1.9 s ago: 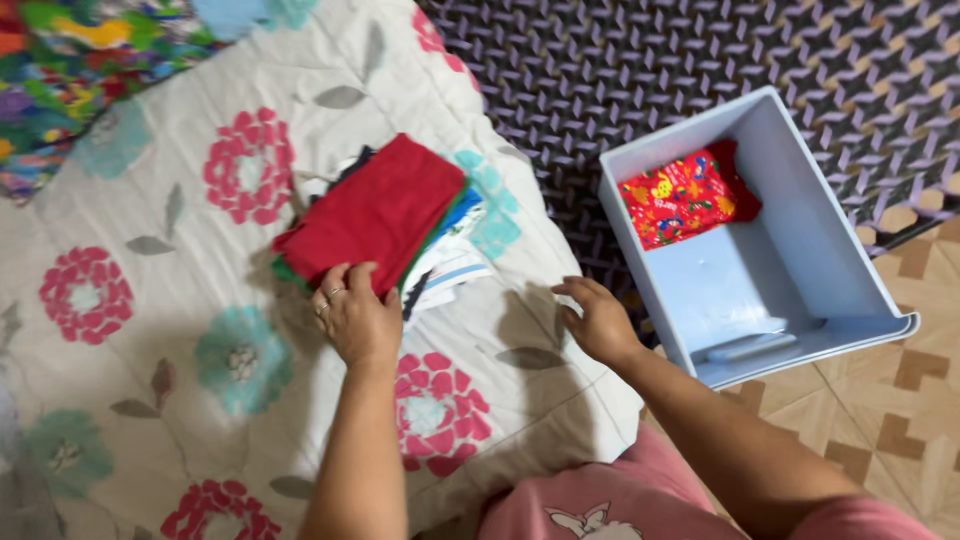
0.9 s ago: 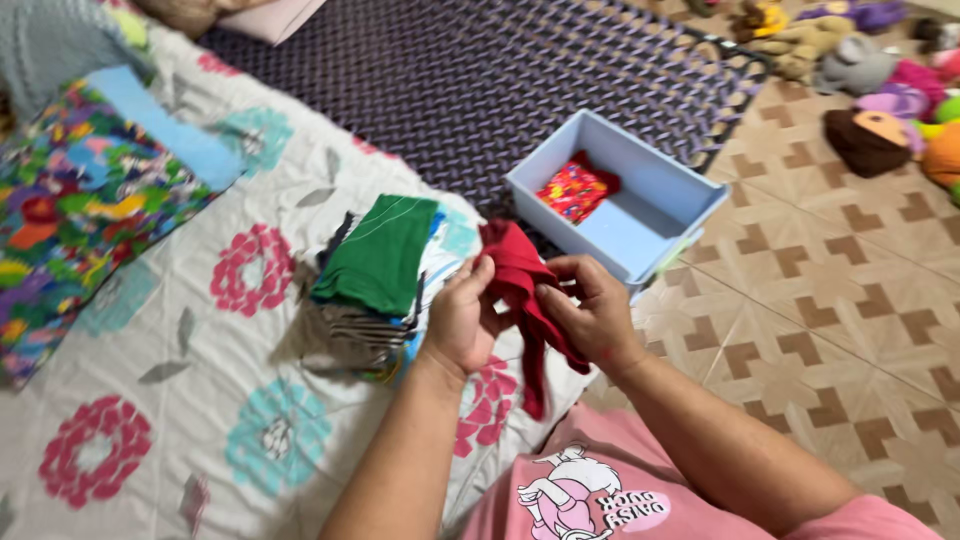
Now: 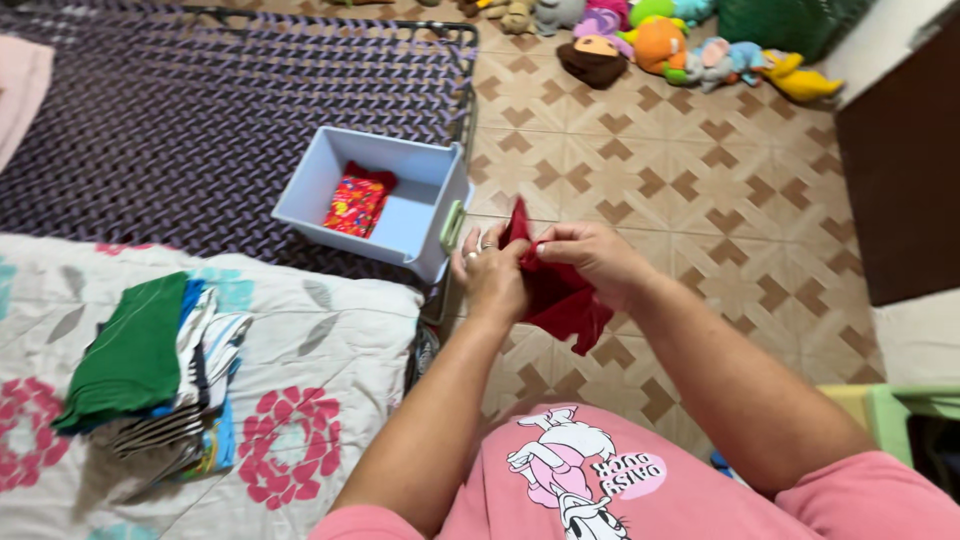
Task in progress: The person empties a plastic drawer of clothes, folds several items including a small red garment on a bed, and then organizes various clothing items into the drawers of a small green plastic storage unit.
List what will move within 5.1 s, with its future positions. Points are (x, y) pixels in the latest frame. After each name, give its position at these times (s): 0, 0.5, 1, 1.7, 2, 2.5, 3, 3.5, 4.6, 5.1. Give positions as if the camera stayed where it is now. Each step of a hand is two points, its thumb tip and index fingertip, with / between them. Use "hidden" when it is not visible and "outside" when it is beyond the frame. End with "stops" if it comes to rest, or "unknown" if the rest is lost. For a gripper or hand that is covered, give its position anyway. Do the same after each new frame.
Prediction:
small red T-shirt: (555, 289) (583, 296) (593, 295) (602, 296) (598, 291) (614, 323) (587, 305) (604, 286) (569, 296) (561, 271)
left hand: (518, 261)/(530, 247) (436, 284)/(440, 268) (554, 269)/(528, 224) (592, 284)/(584, 249) (554, 263)/(565, 256) (575, 264)/(603, 272) (561, 239)/(614, 237) (461, 304)/(469, 297) (489, 230)/(497, 227) (565, 283)/(559, 272)
right hand: (542, 249)/(537, 251) (697, 252)/(689, 248) (584, 232)/(570, 256) (649, 252)/(623, 237) (621, 287)/(605, 272) (630, 284)/(615, 269) (636, 273)/(625, 252) (774, 198)/(760, 202) (716, 286)/(723, 278) (621, 237)/(609, 228)

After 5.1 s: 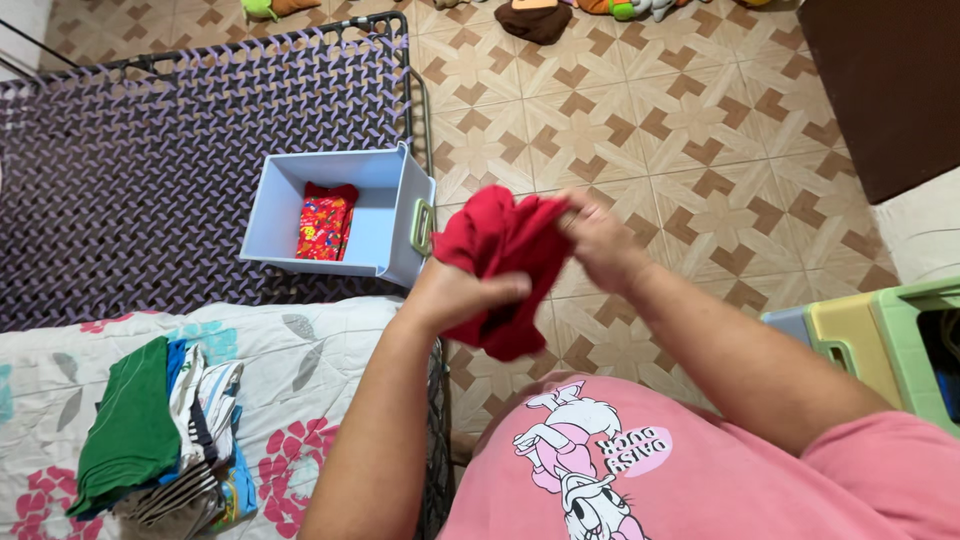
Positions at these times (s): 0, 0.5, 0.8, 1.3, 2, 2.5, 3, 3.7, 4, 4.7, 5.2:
small red T-shirt: (502, 262) (538, 280) (525, 297) (513, 289) (527, 294) (518, 267) (520, 312) (540, 264) (519, 233) (501, 229) (535, 199)
left hand: (508, 274)/(505, 261) (499, 294)/(531, 289) (475, 246)/(521, 245) (500, 287)/(526, 281) (479, 253)/(524, 249) (389, 272)/(393, 256) (543, 243)/(555, 235) (355, 289)/(364, 292) (344, 240)/(351, 242) (370, 259)/(376, 245) (336, 262)/(354, 260)
right hand: (553, 214)/(539, 207) (605, 177)/(592, 176) (579, 225)/(578, 210) (568, 212)/(562, 228) (556, 239)/(544, 234) (648, 192)/(640, 175) (522, 232)/(493, 208) (671, 188)/(697, 159) (689, 160)/(685, 151) (715, 43)/(703, 58) (782, 43)/(762, 51)

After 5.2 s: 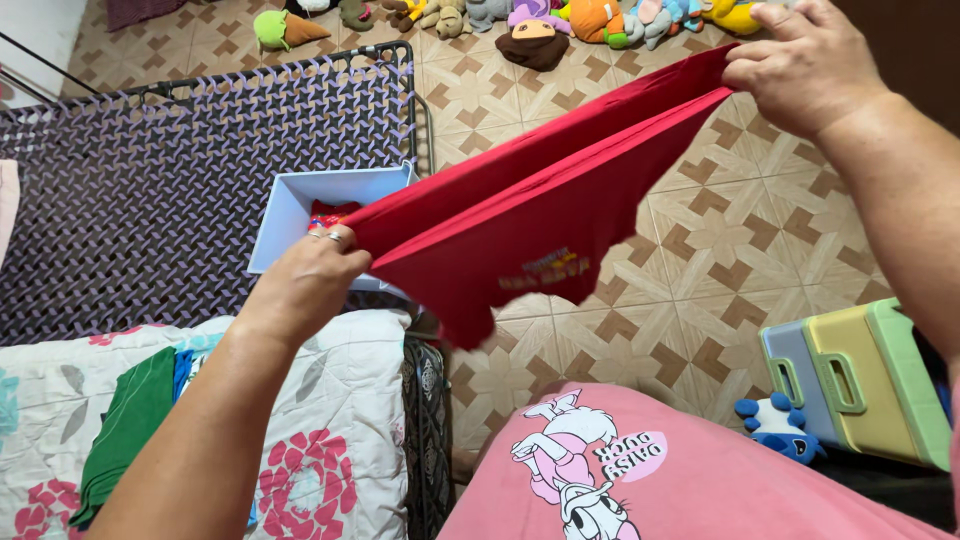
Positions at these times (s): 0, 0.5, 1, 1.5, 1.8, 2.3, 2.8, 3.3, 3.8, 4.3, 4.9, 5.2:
small red T-shirt: (533, 210) (499, 170) (521, 226) (543, 187) (530, 220) (539, 228) (519, 259) (463, 291) (213, 426) outside (253, 472) (195, 453)
left hand: (344, 269)/(362, 267) (283, 152)/(267, 156) (392, 284)/(382, 271) (353, 265)/(349, 270) (361, 273)/(358, 281) (367, 274)/(369, 278) (442, 290)/(400, 255) (424, 220)/(424, 224) (96, 533)/(105, 529) outside outside (186, 509)/(165, 514)
right hand: (757, 67)/(740, 75) (772, 51)/(762, 66) (735, 63)/(739, 73) (784, 51)/(789, 57) (747, 130)/(743, 135) (734, 166)/(743, 164) (625, 158)/(621, 145) (514, 261)/(504, 245) (365, 225)/(364, 221) (149, 273)/(134, 272) (324, 369)/(314, 381) (191, 359)/(195, 332)

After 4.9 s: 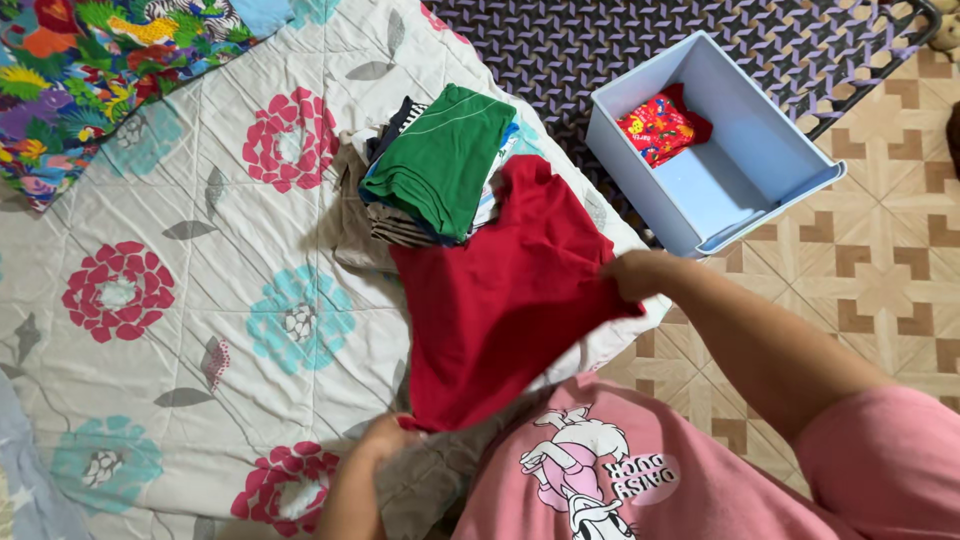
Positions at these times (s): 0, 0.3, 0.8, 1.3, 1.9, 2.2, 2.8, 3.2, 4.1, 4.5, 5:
small red T-shirt: (507, 300) (531, 268) (672, 212) hidden hidden hidden hidden hidden hidden hidden hidden
left hand: (426, 437)/(422, 425) (456, 280)/(429, 259) outside outside outside outside outside outside outside outside outside
right hand: (633, 291)/(602, 281) (603, 192)/(610, 162) outside outside outside outside outside outside outside outside outside

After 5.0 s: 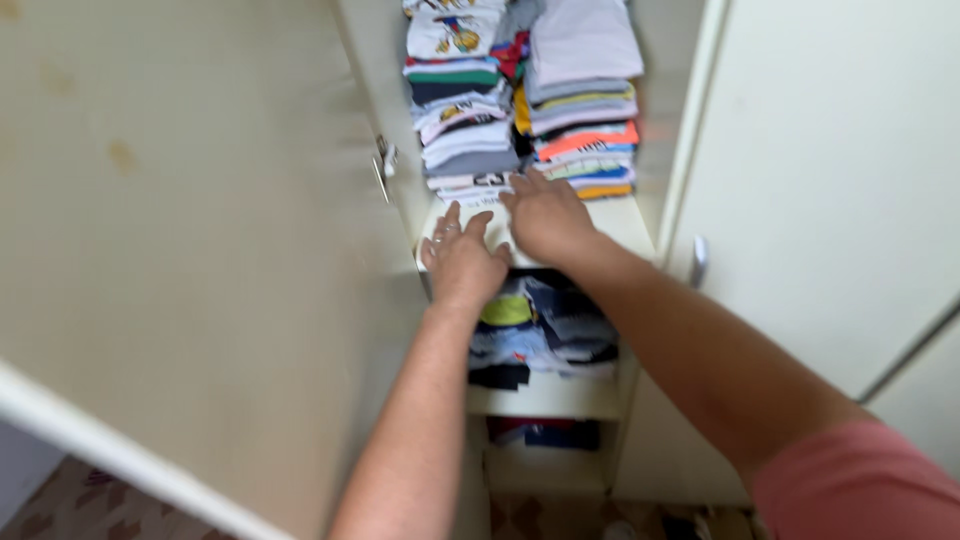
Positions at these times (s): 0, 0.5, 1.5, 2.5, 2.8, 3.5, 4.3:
cream wardrobe door: (218, 255) (218, 255) (218, 255) (470, 255) (501, 209) (616, 231) hidden
white cartoon-print garment: (453, 33) (442, 18) (487, 401) (641, 448) (865, 518) outside hidden
left hand: (505, 251)/(487, 213) (496, 140)/(478, 109) (443, 325)/(426, 299) (638, 418)/(558, 341) (734, 279)/(717, 190) (916, 349)/(874, 279) unknown
right hand: (517, 219)/(507, 195) (465, 47)/(460, 38) (490, 255)/(493, 243) (654, 379)/(638, 363) (838, 379)/(810, 362) outside unknown

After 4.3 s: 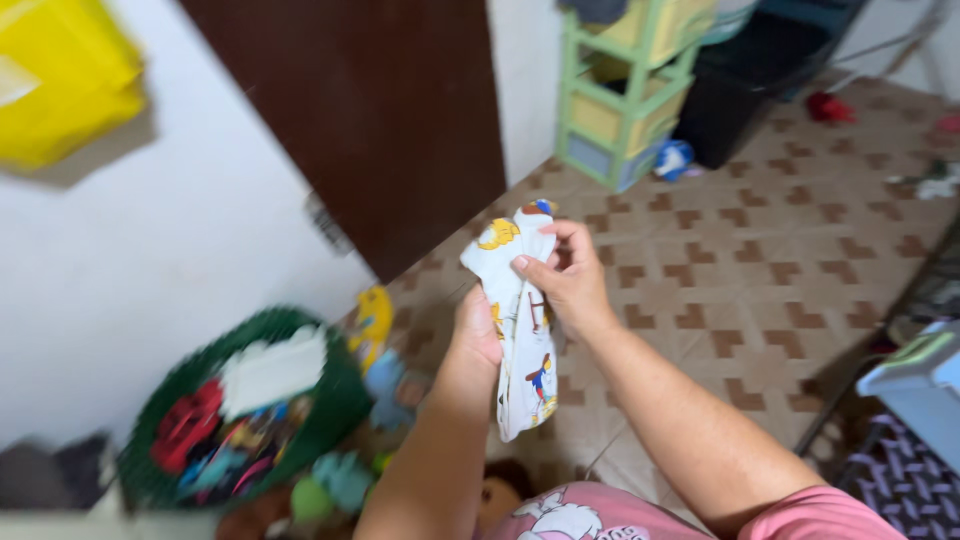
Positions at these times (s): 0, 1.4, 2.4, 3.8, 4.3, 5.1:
white cartoon-print garment: (521, 318) (782, 6) outside outside (720, 45) (759, 49)
dark gray garment: (595, 9) (595, 9) (587, 14) outside stops
yellow plastic drawer with clothes: (672, 24) (672, 24) (672, 24) (672, 24) (671, 59) (742, 7)
left hand: (504, 263)/(531, 261) outside outside outside (696, 35)/(695, 49) (722, 14)/(706, 29)
right hand: (524, 269)/(535, 247) outside outside outside (671, 51)/(669, 53) (790, 10)/(780, 17)

